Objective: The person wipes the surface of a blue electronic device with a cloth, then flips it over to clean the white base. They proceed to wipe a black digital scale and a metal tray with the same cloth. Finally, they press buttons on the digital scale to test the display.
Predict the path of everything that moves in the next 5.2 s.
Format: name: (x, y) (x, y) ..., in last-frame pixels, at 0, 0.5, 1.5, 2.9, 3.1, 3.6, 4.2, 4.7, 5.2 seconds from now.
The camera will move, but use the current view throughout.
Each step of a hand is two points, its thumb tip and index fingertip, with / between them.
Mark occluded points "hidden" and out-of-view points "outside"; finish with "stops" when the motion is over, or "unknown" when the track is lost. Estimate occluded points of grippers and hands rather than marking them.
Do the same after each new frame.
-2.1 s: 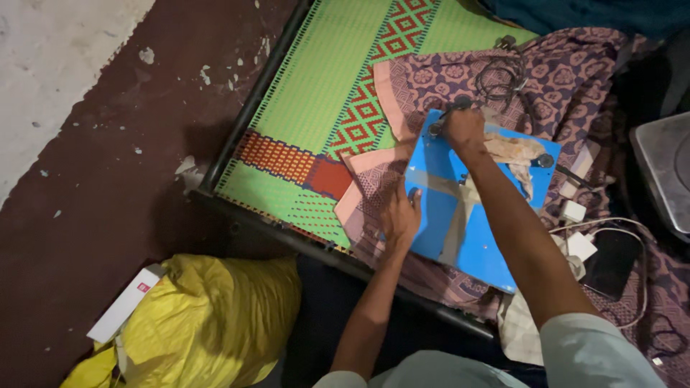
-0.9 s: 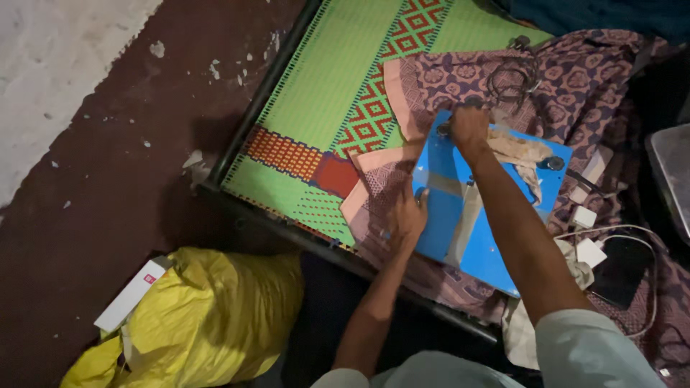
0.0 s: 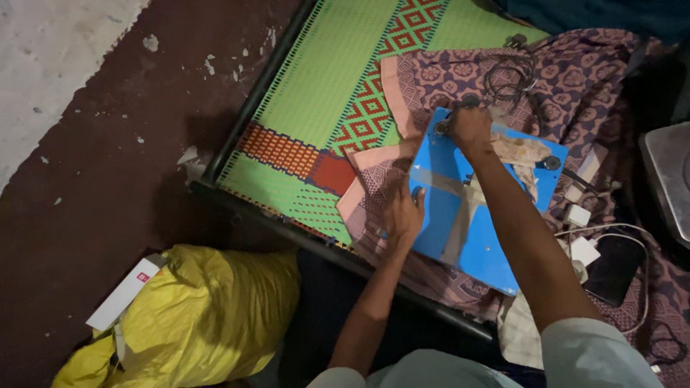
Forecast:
small stained beige rag: (514, 153) (515, 153) (516, 157) (513, 167) stops
right hand: (453, 118)/(456, 118) (452, 117)/(457, 117) (458, 149)/(453, 147) (454, 136)/(453, 131) (454, 135)/(454, 131) (460, 130)/(463, 127) (457, 136)/(455, 132) stops

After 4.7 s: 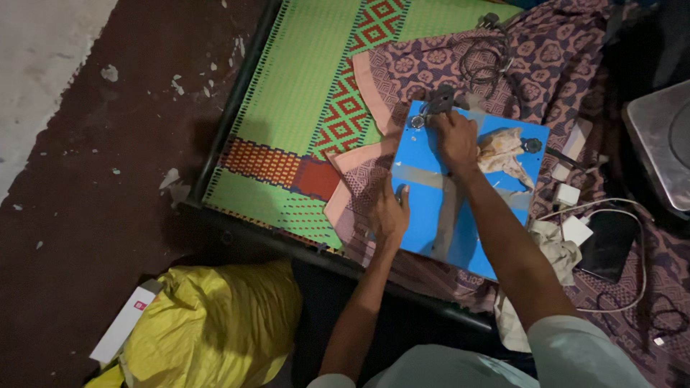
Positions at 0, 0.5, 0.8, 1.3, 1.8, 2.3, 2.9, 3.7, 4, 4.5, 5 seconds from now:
small stained beige rag: (498, 151) (502, 151) (502, 149) (503, 150) (510, 150) (553, 211) (493, 248) (432, 199) (432, 193) stops
left hand: (407, 185)/(387, 171) (407, 186)/(390, 171) (407, 185)/(389, 170) (408, 186)/(390, 171) (409, 188)/(390, 174) (426, 191)/(397, 170) (446, 249)/(450, 239) (409, 191)/(389, 170) stops
right hand: (436, 126)/(432, 122) (441, 125)/(437, 120) (438, 125)/(432, 119) (440, 124)/(435, 119) (448, 127)/(435, 122) (597, 184)/(585, 176) (576, 233)/(568, 229) (423, 146)/(419, 132) (418, 140)/(414, 128) (425, 139)/(421, 133) (425, 139)/(419, 131)

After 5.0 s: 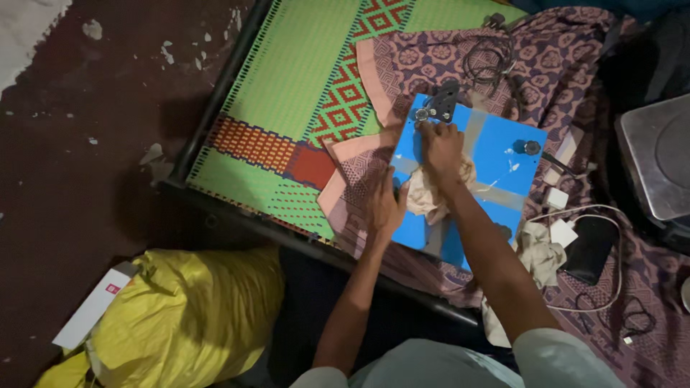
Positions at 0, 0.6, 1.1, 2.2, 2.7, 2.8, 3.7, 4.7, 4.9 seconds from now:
small stained beige rag: (430, 191) (432, 192) (430, 191) (432, 193) (454, 223) (456, 223) (439, 199) (444, 202) (443, 204)
left hand: (406, 184)/(391, 166) (407, 184)/(390, 166) (409, 184)/(390, 166) (409, 183)/(388, 166) (418, 177)/(405, 151) (419, 179)/(404, 153) (410, 178)/(402, 165) stops
right hand: (426, 136)/(420, 128) (422, 136)/(419, 127) (426, 135)/(420, 126) (423, 154)/(419, 141) (468, 246)/(467, 231) (469, 247)/(469, 232) (410, 163)/(404, 155) (424, 167)/(418, 160) (412, 161)/(408, 156)

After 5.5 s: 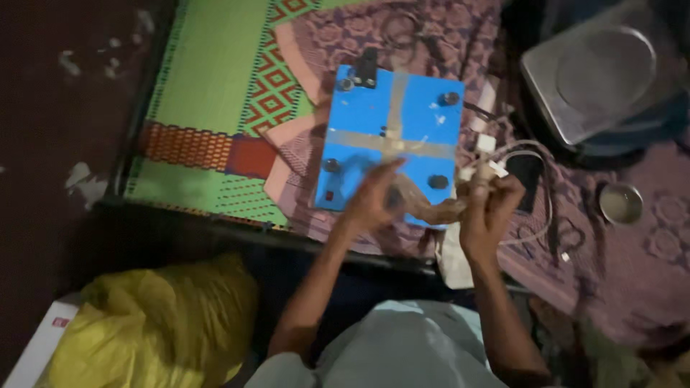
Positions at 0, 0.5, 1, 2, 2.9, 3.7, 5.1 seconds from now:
small stained beige rag: (433, 206) (394, 253) (464, 230) (436, 264) stops
larger off-white cloth: (456, 250) (456, 250) (570, 230) (356, 121) (344, 113) (337, 91) (410, 112)
left hand: (406, 203)/(402, 163) (387, 261)/(392, 245) (464, 279)/(465, 233) (378, 150)/(371, 120) (351, 130)/(346, 115) (334, 112)/(334, 89) (395, 161)/(388, 136)
right hand: (473, 187)/(486, 179) (466, 241)/(487, 213) (612, 243)/(618, 237) (394, 206)/(392, 202) (395, 208)/(391, 203) (399, 204)/(397, 199) (395, 127)/(395, 107)

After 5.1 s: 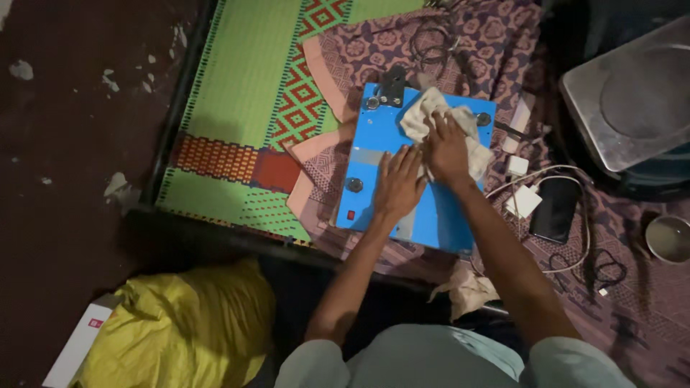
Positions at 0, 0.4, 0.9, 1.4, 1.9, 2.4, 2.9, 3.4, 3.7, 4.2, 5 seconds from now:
larger off-white cloth: (442, 127) (443, 105) (441, 99) (426, 103) (412, 131) (421, 126) (405, 123) (420, 105) (417, 96) (421, 104) (461, 122)
right hand: (426, 142)/(427, 120) (429, 112)/(434, 93) (442, 111)/(447, 91) (415, 113)/(413, 96) (397, 146)/(392, 127) (408, 140)/(405, 128) (377, 131)/(372, 121) (393, 113)/(389, 97) (388, 102)/(385, 86) (393, 116)/(391, 113) (443, 126)/(439, 110)

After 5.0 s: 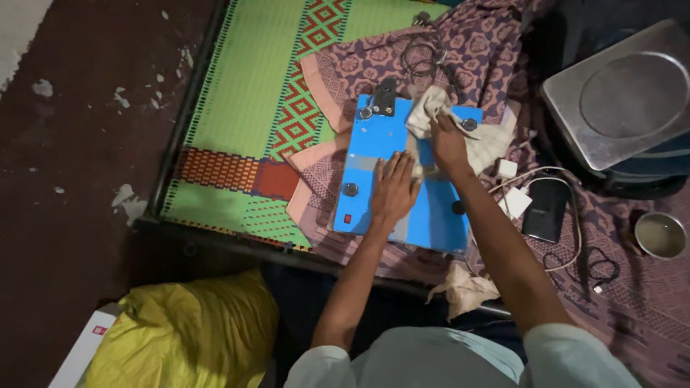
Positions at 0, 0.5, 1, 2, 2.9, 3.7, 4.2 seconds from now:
larger off-white cloth: (453, 129) (455, 148) (447, 113) (599, 239) (563, 263) stops
left hand: (419, 181)/(411, 158) (419, 180)/(412, 158) (419, 179)/(412, 158) (419, 177)/(413, 153) (338, 208)/(350, 206) (343, 210)/(341, 192) (313, 202)/(305, 185)
right hand: (436, 133)/(431, 119) (440, 170)/(437, 144) (435, 116)/(432, 100) (616, 227)/(624, 223) (464, 168)/(467, 170) (461, 167)/(461, 166) (399, 166)/(388, 171)

